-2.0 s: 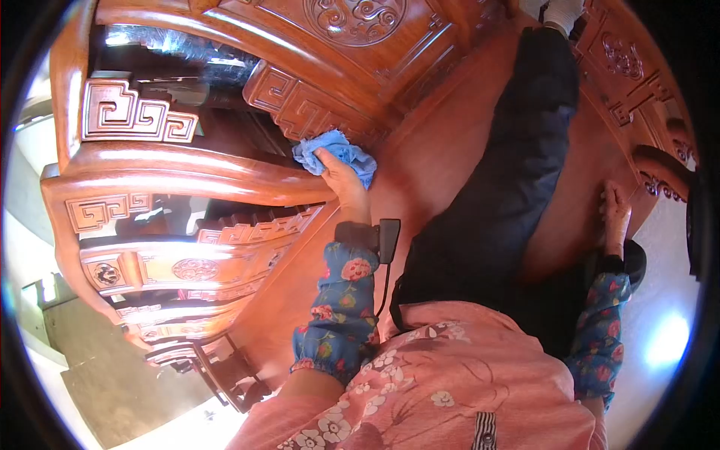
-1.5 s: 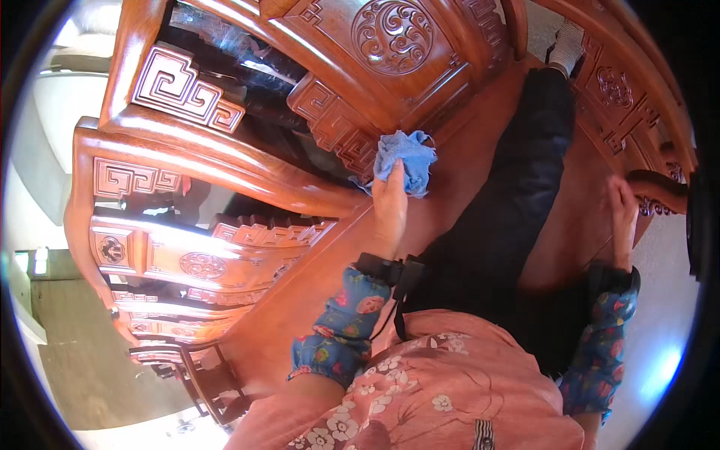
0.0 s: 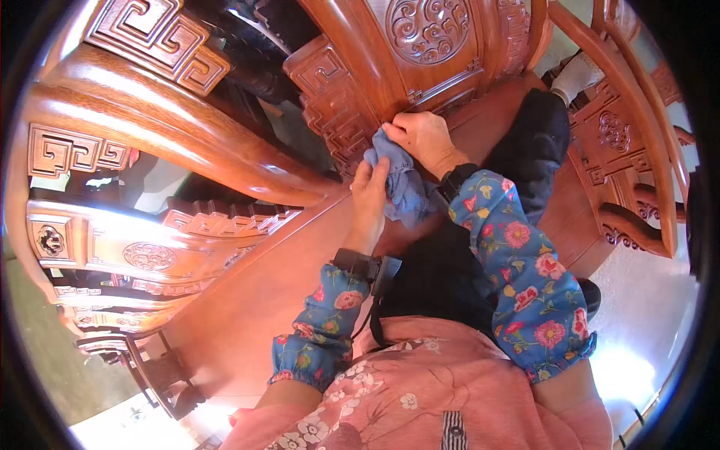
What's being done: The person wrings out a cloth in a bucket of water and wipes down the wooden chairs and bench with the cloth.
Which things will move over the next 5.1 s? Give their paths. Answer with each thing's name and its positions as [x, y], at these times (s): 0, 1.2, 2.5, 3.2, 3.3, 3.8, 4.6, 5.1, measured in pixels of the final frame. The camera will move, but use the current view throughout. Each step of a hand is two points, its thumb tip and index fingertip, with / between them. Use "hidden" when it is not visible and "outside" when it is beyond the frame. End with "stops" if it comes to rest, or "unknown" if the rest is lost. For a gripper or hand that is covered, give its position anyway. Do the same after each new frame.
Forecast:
blue cloth: [399, 178] [409, 178] [399, 162] [398, 157] [402, 162] [383, 126] [379, 117] [405, 173]
left hand: [381, 157]/[387, 153] [392, 172]/[385, 153] [370, 121]/[384, 114] [375, 131]/[387, 123] [379, 136]/[390, 128] [352, 98]/[369, 88] [349, 93]/[367, 82] [389, 153]/[395, 150]
right hand: [382, 125]/[400, 129] [417, 119]/[413, 136] [379, 111]/[384, 105] [377, 107]/[381, 103] [380, 113]/[384, 109] [355, 71]/[361, 68] [348, 59]/[356, 59] [394, 131]/[401, 130]

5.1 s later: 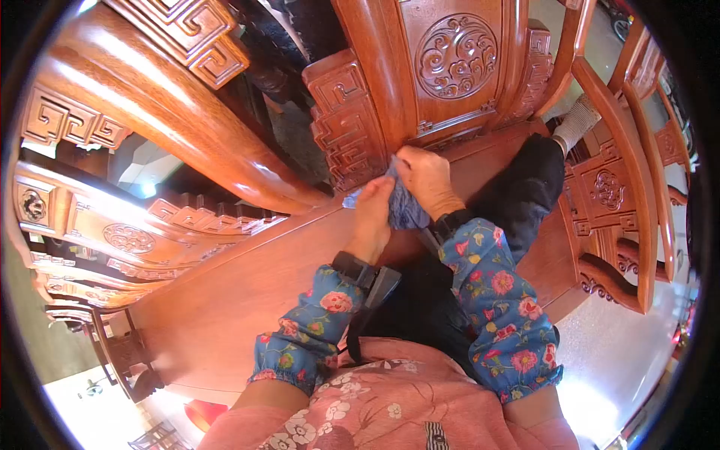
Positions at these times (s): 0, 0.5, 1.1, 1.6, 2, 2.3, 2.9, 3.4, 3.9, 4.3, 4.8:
blue cloth: [399, 200] [414, 207] [376, 178] [369, 150] [365, 159] [373, 138] [374, 163] [371, 155] [375, 157] [379, 152] [370, 157]
left hand: [387, 177]/[393, 175] [412, 219]/[412, 215] [348, 117]/[340, 105] [336, 79]/[309, 68] [324, 97]/[312, 70] [360, 68]/[331, 52] [345, 110]/[323, 90] [346, 92]/[334, 85] [343, 88]/[320, 81] [348, 82]/[322, 66] [328, 100]/[319, 77]
right hand: [397, 157]/[404, 157] [441, 199]/[440, 201] [469, 225]/[463, 225] [462, 225]/[459, 225] stops

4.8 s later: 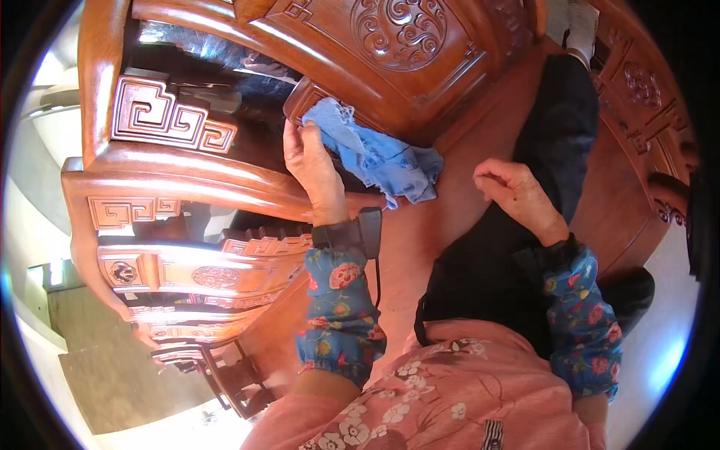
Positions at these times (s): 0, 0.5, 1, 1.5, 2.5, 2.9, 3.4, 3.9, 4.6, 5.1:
blue cloth: [372, 153] [369, 153] [376, 157] [369, 147] [378, 150] [379, 158] [368, 169] [368, 177] [372, 156] [380, 152]
left hand: [311, 123]/[298, 107] [303, 119]/[298, 109] [315, 124]/[300, 110] [306, 118]/[296, 114] [322, 103]/[299, 100] [318, 128]/[295, 120] [329, 139]/[323, 137] [333, 147]/[328, 149] [317, 127]/[305, 129] [329, 116]/[317, 114]
right hand: [482, 183]/[481, 183] [482, 185]/[480, 186] [483, 183]/[481, 184] [481, 185]/[480, 185] [480, 185]/[478, 185] [461, 174]/[460, 173] [344, 129]/[341, 125] [347, 142]/[350, 138] [438, 155]/[437, 152] [459, 160]/[458, 160]

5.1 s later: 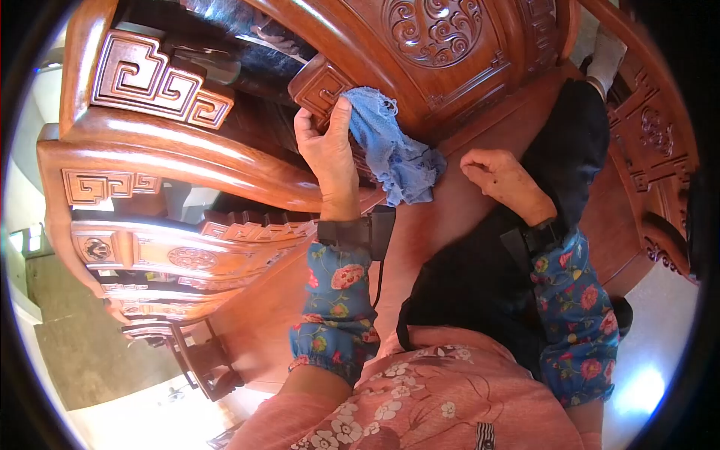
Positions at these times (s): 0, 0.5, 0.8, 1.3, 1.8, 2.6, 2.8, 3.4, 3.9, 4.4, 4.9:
blue cloth: [390, 148] [389, 147] [384, 158] [394, 156] [402, 171] [363, 161] [379, 147] [382, 147] [380, 145] [377, 143] [382, 147]
left hand: [340, 101]/[326, 96] [339, 100]/[316, 106] [335, 110]/[316, 112] [414, 183]/[381, 159] [390, 176]/[388, 154] [331, 137]/[297, 123] [333, 114]/[310, 99] [332, 109]/[311, 89] [326, 111]/[310, 85] [317, 104]/[308, 82] [334, 107]/[314, 92]
right hand: [470, 170]/[468, 169] [448, 156]/[446, 153] [370, 113]/[373, 105] [401, 107]/[397, 116] [434, 144]/[427, 122] [401, 188]/[383, 170] [448, 180]/[439, 166] [483, 184]/[479, 177] stops

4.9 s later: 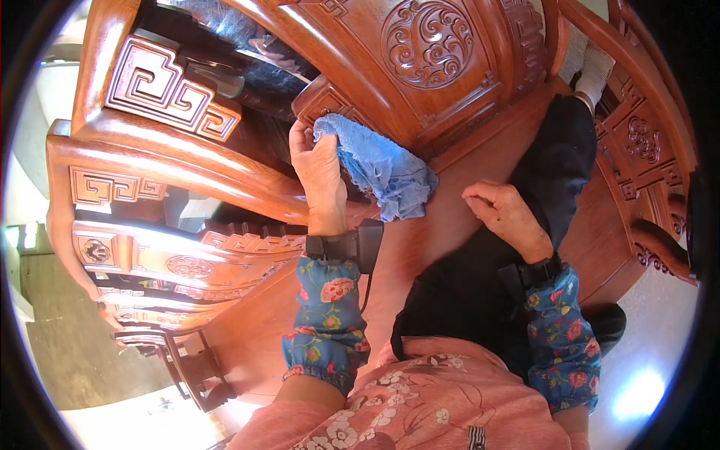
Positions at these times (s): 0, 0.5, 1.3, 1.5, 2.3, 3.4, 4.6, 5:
blue cloth: [377, 164] [383, 160] [378, 167] [378, 162] [377, 163] [380, 163] [387, 156] [391, 160]
left hand: [333, 126]/[314, 111] [342, 119]/[319, 107] [334, 136]/[315, 110] [337, 129]/[318, 109] [334, 123]/[322, 110] [328, 122]/[331, 112] [333, 107]/[317, 82] [336, 112]/[321, 83]

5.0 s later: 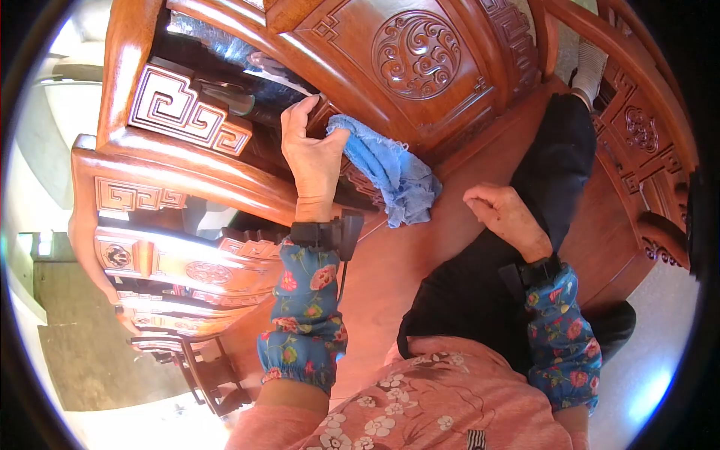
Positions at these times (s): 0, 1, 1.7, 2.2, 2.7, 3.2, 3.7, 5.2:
left hand: [337, 126]/[320, 100] [337, 152]/[322, 136] [349, 133]/[323, 131] [333, 144]/[318, 129] [343, 143]/[328, 126] [344, 140]/[325, 126] [338, 141]/[326, 128] [342, 125]/[304, 113]

